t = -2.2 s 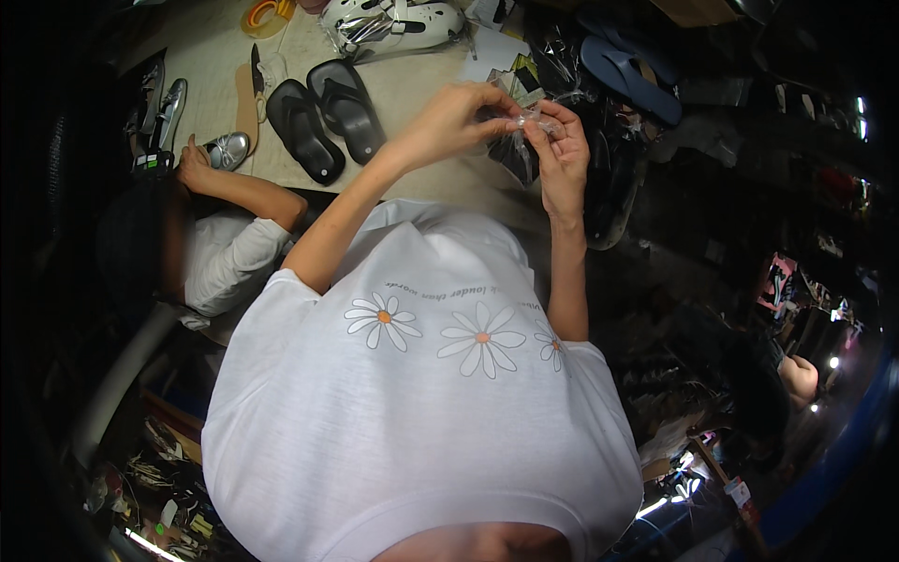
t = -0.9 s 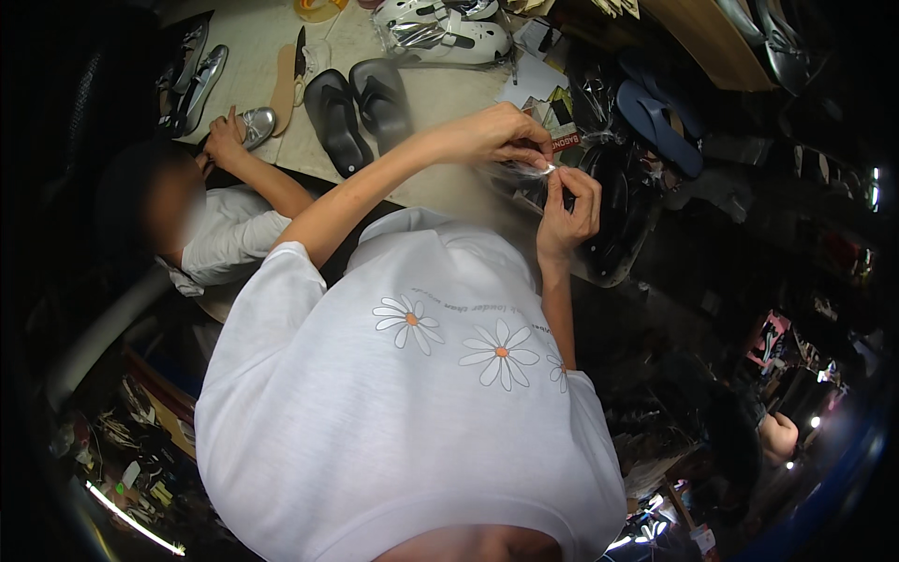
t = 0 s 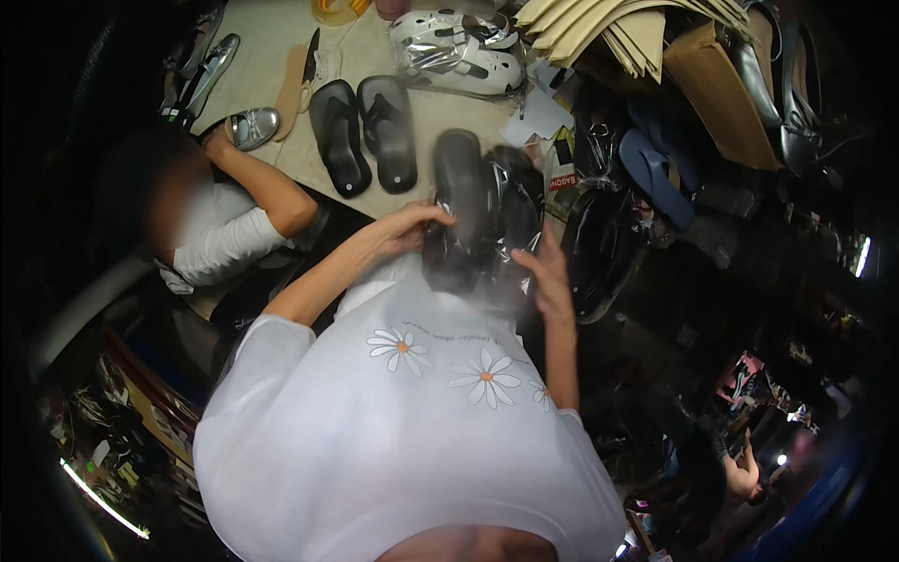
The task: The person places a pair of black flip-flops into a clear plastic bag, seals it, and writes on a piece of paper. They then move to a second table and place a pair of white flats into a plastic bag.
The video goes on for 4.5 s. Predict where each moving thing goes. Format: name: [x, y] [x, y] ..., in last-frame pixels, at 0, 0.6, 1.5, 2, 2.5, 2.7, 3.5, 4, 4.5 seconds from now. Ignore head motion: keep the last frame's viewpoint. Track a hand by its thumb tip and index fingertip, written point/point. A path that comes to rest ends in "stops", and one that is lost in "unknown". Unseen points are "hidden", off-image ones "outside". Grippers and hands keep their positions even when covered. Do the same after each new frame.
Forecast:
black sandals in clear plastic bag: [482, 214] [451, 38] [464, 40] [464, 40] [464, 40] [464, 40] [464, 40] hidden hidden
pair of black flip-flops: [365, 135] [365, 135] [365, 135] [363, 135] [458, 184] [526, 207] [521, 217] stops
black pen: hidden [521, 112] [501, 208] [537, 239] [646, 316] [671, 358] [635, 321] [533, 294] [453, 209]
white paper with stepped edge: [537, 115] [537, 115] [537, 115] [537, 115] [537, 115] [537, 115] [537, 115] [509, 113] [448, 204]
left hand: [454, 216]/[460, 207] [466, 45]/[473, 44] [431, 71]/[430, 75] [377, 129]/[349, 127] [453, 179]/[438, 167] [520, 203]/[506, 191] [506, 127]/[483, 109] [477, 118]/[469, 113] [429, 193]/[431, 180]
right hand: [511, 255]/[533, 212] [528, 122]/[535, 110] [504, 209]/[498, 193] [552, 266]/[551, 235] [662, 325]/[655, 307] [689, 357]/[661, 360] [656, 340]/[641, 312] [530, 282]/[528, 258] [447, 194]/[452, 182]

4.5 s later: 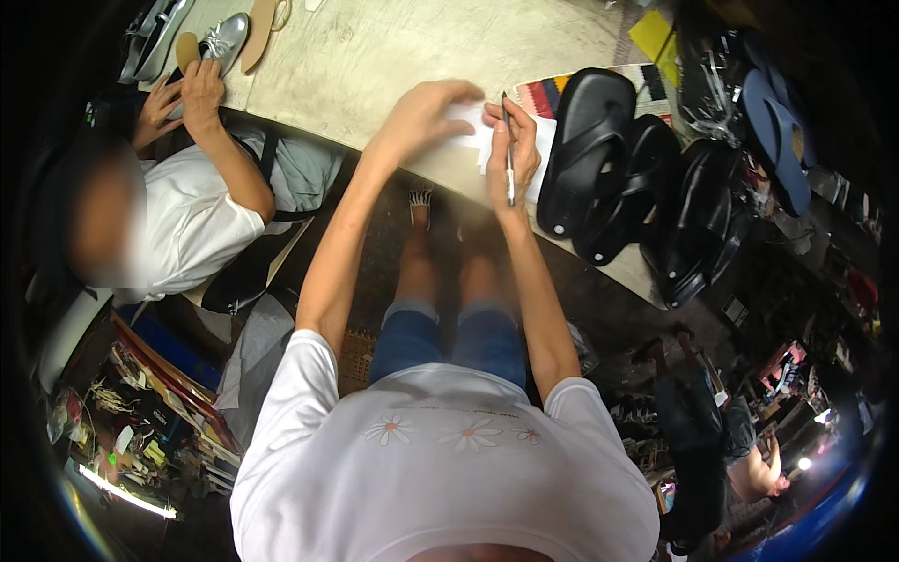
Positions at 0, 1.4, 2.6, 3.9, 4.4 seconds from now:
black pen: [508, 149] [494, 155] [491, 158] [502, 161] [501, 159]
left hand: [470, 124]/[472, 106] [442, 129]/[451, 108] [438, 132]/[449, 112] stops
right hand: [500, 125]/[507, 108] [471, 124]/[468, 130] [474, 125]/[471, 133] [486, 125]/[479, 134] [486, 122]/[480, 132]

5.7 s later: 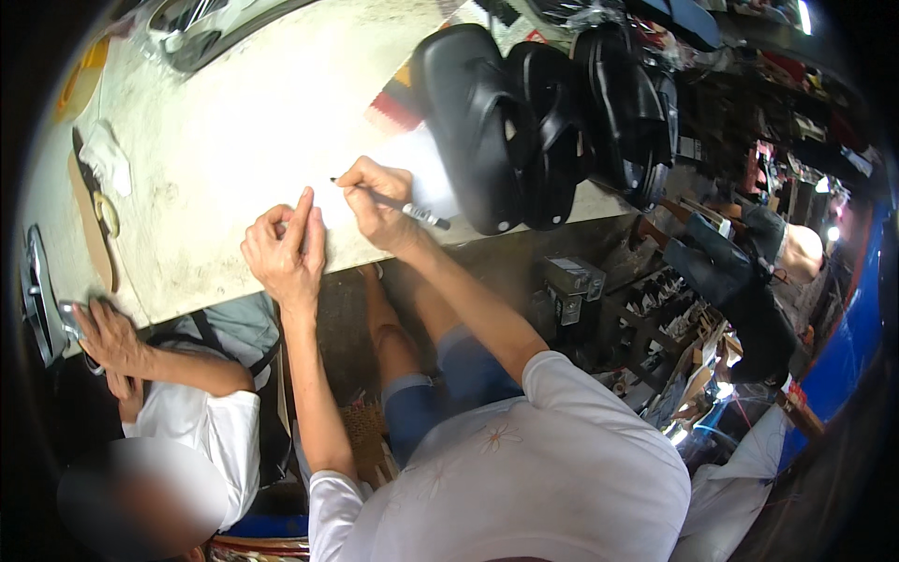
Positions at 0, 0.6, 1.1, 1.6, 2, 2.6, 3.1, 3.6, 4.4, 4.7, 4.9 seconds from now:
black pen: [392, 204] [383, 210] [375, 208] [374, 209] [391, 205] [383, 210] [383, 215] [390, 210] stops
right hand: [352, 184]/[348, 188] [343, 196]/[349, 203] [335, 194]/[340, 203] [331, 193]/[339, 200] [348, 191]/[344, 201] [340, 192]/[343, 203] [341, 193]/[346, 204] [348, 189]/[348, 198] stops

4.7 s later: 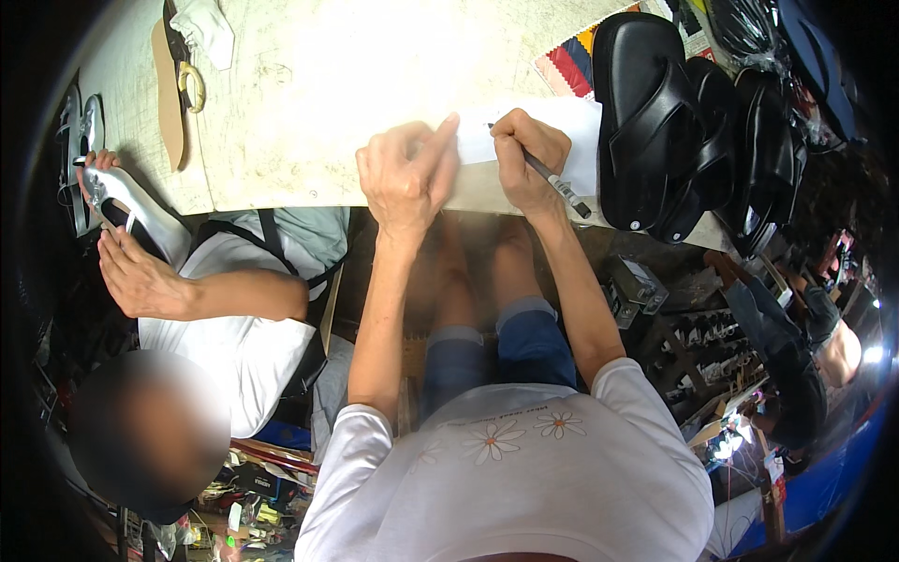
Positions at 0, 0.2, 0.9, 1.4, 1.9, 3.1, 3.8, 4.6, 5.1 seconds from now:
pair of black flip-flops: [663, 128] [663, 128] [663, 128] [663, 128] [663, 128] [657, 126] [649, 115] [649, 115] hidden
black pen: [539, 169] [536, 174] [527, 165] [549, 138] [636, 329] [809, 282] [783, 317] [505, 456] [411, 494]
white paper with stepped edge: [531, 135] [531, 135] [531, 135] [531, 135] [521, 149] [782, 226] [756, 326] [498, 475] [435, 499]
left hand: [446, 144]/[456, 120] [441, 147]/[452, 120] [440, 144]/[447, 119] [451, 137]/[433, 108] [420, 130]/[413, 118] [723, 182]/[679, 169] [754, 295]/[745, 278] [477, 483]/[469, 472] [441, 497]/[442, 488]
right hand: [502, 132]/[504, 142] [499, 134]/[501, 143] [510, 130]/[501, 137] [518, 99]/[499, 97] [623, 291]/[637, 278] [818, 249]/[824, 247] [775, 298]/[790, 290] [486, 451]/[482, 464] [418, 492]/[410, 492]

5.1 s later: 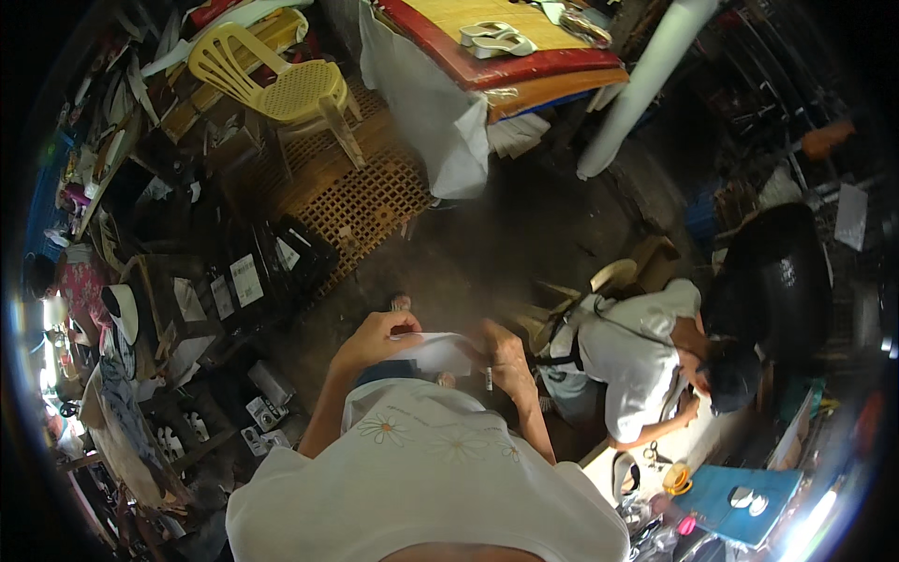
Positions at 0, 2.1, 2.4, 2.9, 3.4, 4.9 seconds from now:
black pen: [489, 362] outside outside outside outside outside
white paper with stepped edge: [441, 351] outside outside outside outside outside
left hand: [420, 338]/[416, 335] outside outside [457, 2]/[453, 1] outside outside
right hand: [464, 344]/[471, 334] outside outside outside outside [458, 11]/[463, 14]

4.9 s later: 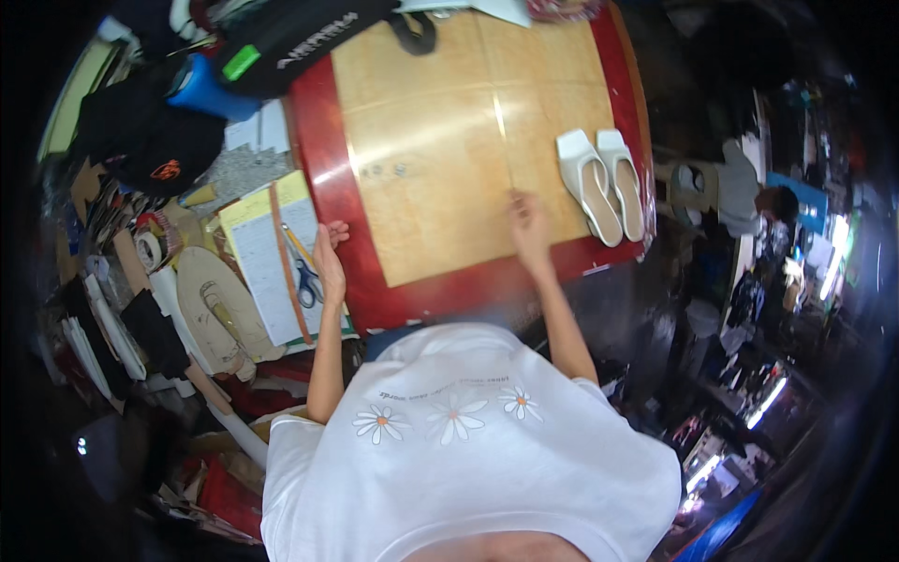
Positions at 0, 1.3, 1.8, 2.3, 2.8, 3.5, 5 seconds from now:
pair of white flats: [600, 185] [532, 203] [548, 221] stops
stack of white paper slips: [503, 10] outside [548, 66] [545, 206] [443, 226] [483, 197] [520, 204]
black binder clip: hidden hidden [522, 31] [544, 170] [459, 207] hidden hidden
left hand: [319, 225]/[339, 223] [489, 6]/[480, 9] [485, 67]/[477, 55] [490, 197]/[486, 181] [414, 229]/[412, 218] [447, 198]/[438, 179] [479, 185]/[475, 184]
right hand: [509, 207]/[510, 196] [521, 204]/[534, 207] [586, 123]/[563, 129] [568, 161]/[549, 148] [474, 198]/[459, 198] [499, 186]/[483, 187] [575, 187]/[567, 161]

